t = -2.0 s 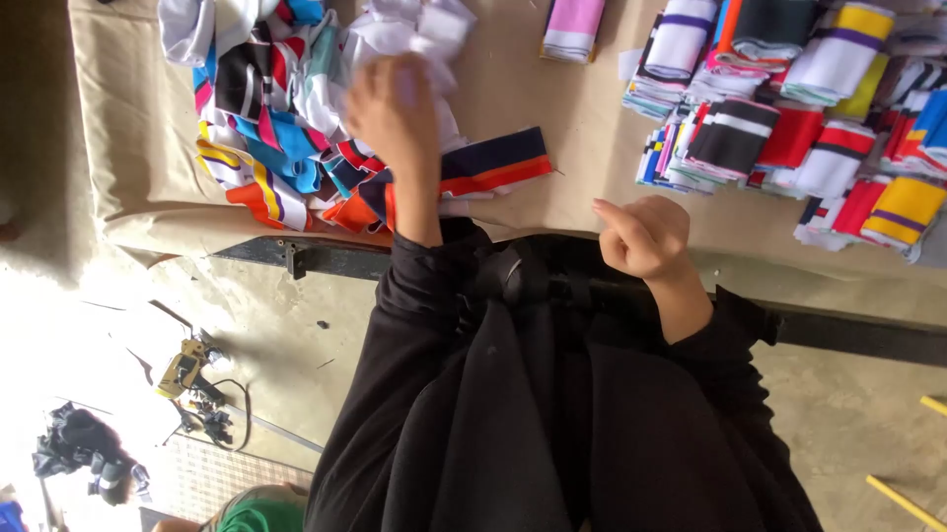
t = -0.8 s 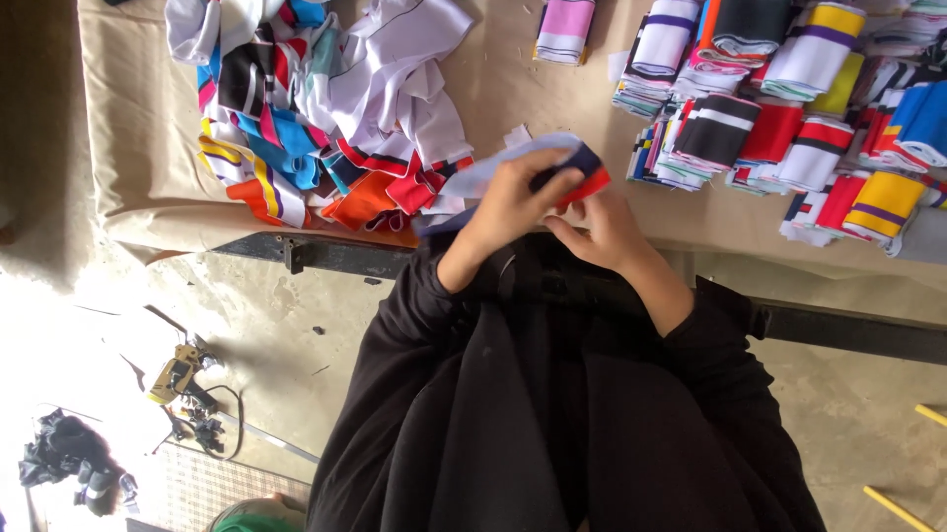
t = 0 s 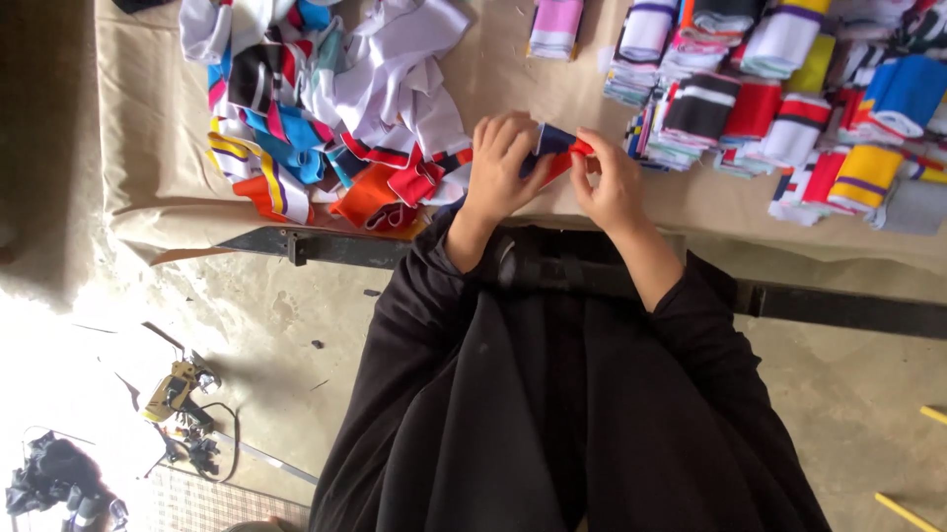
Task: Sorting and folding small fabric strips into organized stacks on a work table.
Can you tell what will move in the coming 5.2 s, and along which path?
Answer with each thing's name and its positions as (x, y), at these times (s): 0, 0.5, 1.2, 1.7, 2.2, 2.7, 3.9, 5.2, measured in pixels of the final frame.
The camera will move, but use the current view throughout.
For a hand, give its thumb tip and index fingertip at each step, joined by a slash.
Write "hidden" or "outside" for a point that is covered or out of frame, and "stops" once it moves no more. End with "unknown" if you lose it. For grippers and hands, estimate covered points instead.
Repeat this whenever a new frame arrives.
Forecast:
navy and orange striped fabric strip: (552, 149) (556, 146) (558, 145) (557, 154) (569, 128) (614, 152) (565, 125) (562, 79)
left hand: (554, 153)/(540, 144) (555, 150)/(543, 155) (558, 164)/(550, 150) (561, 167)/(542, 171) (569, 164)/(553, 149) (498, 117)/(535, 82) (508, 74)/(491, 52) (554, 54)/(536, 49)
right hand: (574, 152)/(577, 129) (570, 153)/(573, 130) (576, 152)/(572, 146) (573, 156)/(570, 146) (616, 104)/(602, 93) (746, 197)/(745, 188) (598, 184)/(600, 170) (580, 88)/(581, 99)

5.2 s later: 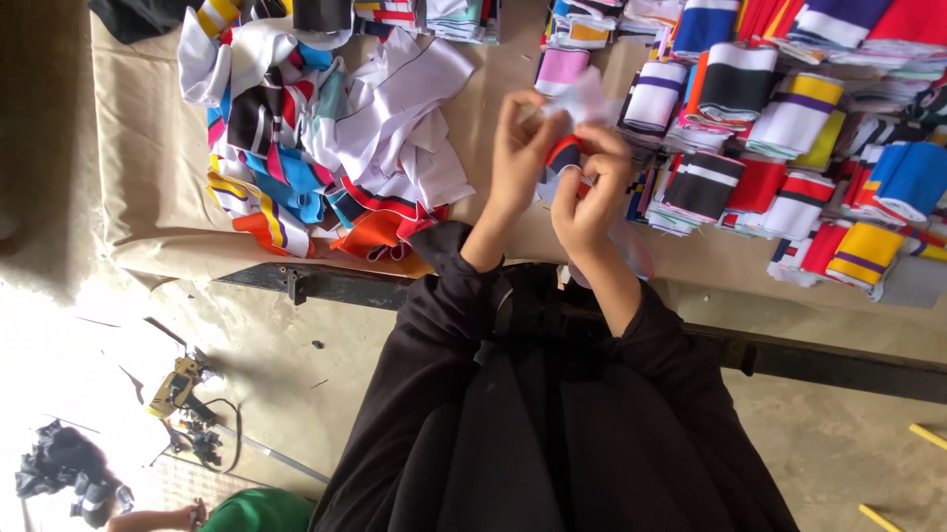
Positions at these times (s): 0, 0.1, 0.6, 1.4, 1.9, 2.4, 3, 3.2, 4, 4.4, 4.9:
navy and orange striped fabric strip: (567, 154) (581, 154) (566, 146) (555, 178) (548, 193) (531, 201) (556, 208) (556, 208) (570, 198) stops
left hand: (560, 116)/(542, 110) (563, 128)/(567, 125) (541, 135)/(564, 150) (557, 131)/(555, 118) (540, 135)/(530, 123) (493, 110)/(493, 111) (567, 145)/(556, 125) (572, 141)/(561, 130) (595, 171)/(586, 168) (577, 156)/(578, 134) (579, 145)/(579, 133)
right hand: (584, 163)/(585, 174) (595, 168)/(597, 191) (540, 161)/(557, 171) (561, 160)/(594, 127) (545, 231)/(574, 244) (555, 287)/(542, 282) (578, 168)/(588, 140) (588, 160)/(589, 158) (614, 152)/(610, 146) (605, 154)/(604, 145) (605, 156)/(597, 138)

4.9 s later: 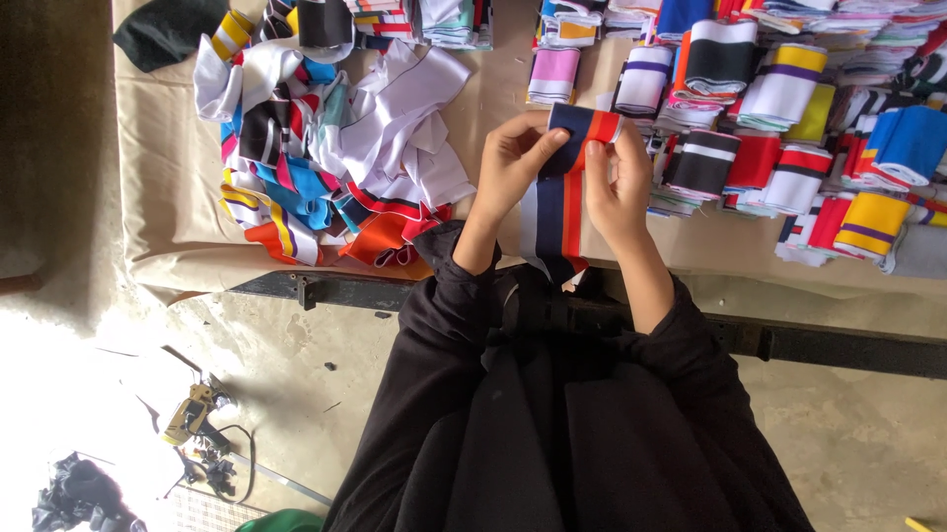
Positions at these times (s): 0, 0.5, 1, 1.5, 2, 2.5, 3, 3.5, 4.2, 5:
navy and orange striped fabric strip: (564, 177) (565, 179) (560, 176) (570, 157) (566, 184) (565, 174) (561, 178) (576, 177) (576, 180) (559, 176)
left hand: (571, 133)/(571, 121) (571, 134)/(569, 126) (561, 119)/(559, 116) (565, 126)/(558, 95) (571, 148)/(570, 129) (563, 134)/(571, 144) (576, 132)/(578, 136) (580, 200)/(587, 163) (584, 176)/(592, 169) (556, 134)/(569, 126)
right hand: (597, 140)/(588, 124) (600, 135)/(587, 123) (583, 141)/(583, 139) (582, 140)/(586, 125) (599, 137)/(593, 138) (612, 142)/(578, 151) (614, 139)/(579, 147) (643, 136)/(614, 151) (619, 140)/(597, 150) (605, 146)/(609, 106)

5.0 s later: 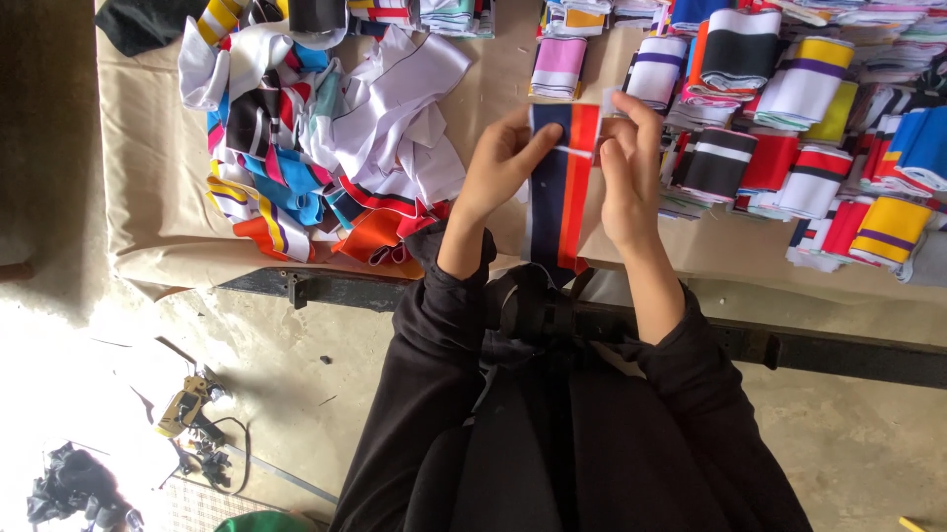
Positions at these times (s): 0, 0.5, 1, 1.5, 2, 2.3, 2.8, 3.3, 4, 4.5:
left hand: (556, 129)/(570, 120) (562, 141)/(570, 117) (548, 129)/(573, 138) (555, 117)/(573, 116) (561, 125)/(579, 124) (532, 97)/(579, 106) (547, 138)/(565, 122) (551, 130)/(564, 105) (524, 103)/(568, 137) (540, 115)/(553, 94)
right hand: (609, 143)/(614, 100) (592, 138)/(589, 139) (617, 136)/(592, 145) (606, 139)/(618, 90) (586, 140)/(583, 134) (594, 138)/(594, 125) (583, 140)/(579, 147) (575, 145)/(581, 119) (598, 145)/(577, 133) (581, 146)/(602, 92)

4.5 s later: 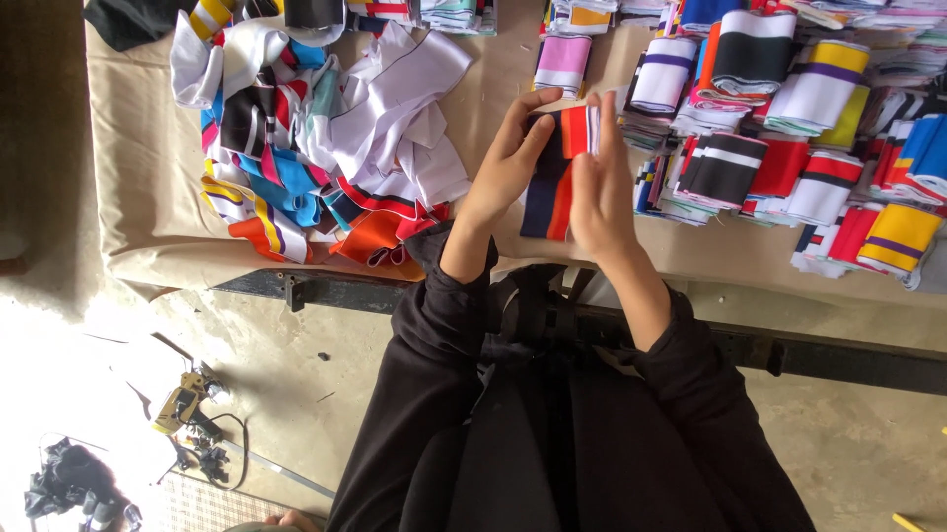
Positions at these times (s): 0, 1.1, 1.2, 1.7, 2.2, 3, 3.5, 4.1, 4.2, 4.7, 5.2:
navy and orange striped fabric strip: (558, 163) (573, 171) (576, 167) (569, 160) (566, 130) (576, 149) (567, 133) (570, 135) (570, 136) (566, 138) (544, 145)
left hand: (546, 118)/(559, 96) (531, 110)/(583, 108) (542, 111)/(583, 106) (561, 134)/(579, 105) (554, 125)/(556, 86) (537, 109)/(578, 106) (555, 126)/(553, 82) (566, 127)/(570, 93) (564, 128)/(570, 93) (534, 105)/(561, 107) (541, 145)/(542, 97)
right hand: (588, 152)/(610, 96) (604, 135)/(607, 138) (605, 137)/(606, 157) (603, 144)/(589, 171) (585, 158)/(603, 99) (608, 149)/(594, 133) (585, 160)/(611, 94) (586, 154)/(620, 97) (584, 153)/(612, 98) (598, 138)/(598, 125) (564, 151)/(577, 116)

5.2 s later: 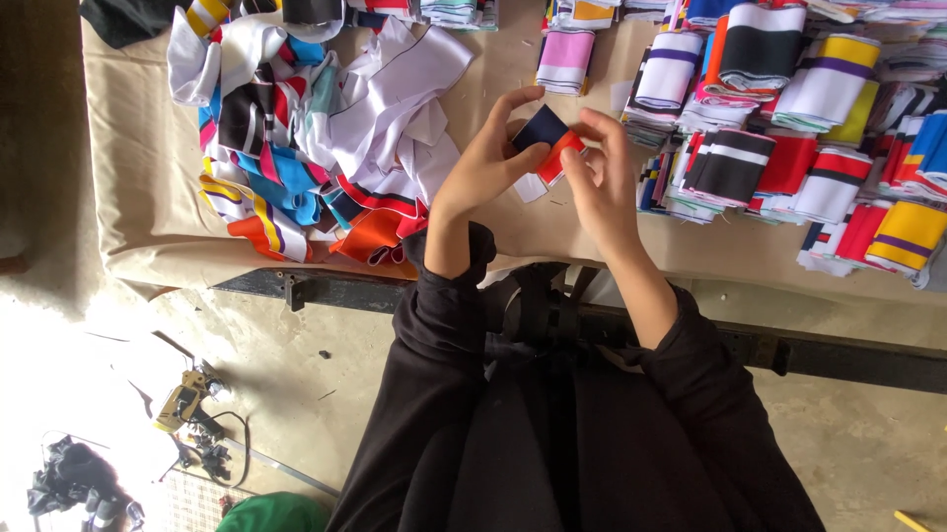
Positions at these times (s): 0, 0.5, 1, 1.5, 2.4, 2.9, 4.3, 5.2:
navy and orange striped fabric strip: (547, 145) (554, 101) (565, 43) (566, 47) stops
white strip with red and black edge: (379, 195) (379, 195) (379, 195) (379, 195) (379, 195) (365, 193) (538, 149) (536, 190)
left hand: (544, 145)/(545, 95) (538, 101)/(526, 67) (556, 52)/(534, 12) (549, 55)/(535, 25) (485, 75)/(481, 57) (472, 140)/(451, 159) (472, 84)/(476, 80) (562, 136)/(565, 159)
right hand: (567, 151)/(580, 115) (562, 121)/(566, 109) (569, 70)/(578, 57) (575, 77)/(586, 62) (566, 156)/(555, 147) (551, 162)/(536, 154) (584, 156)/(574, 131) (575, 141)/(575, 140)

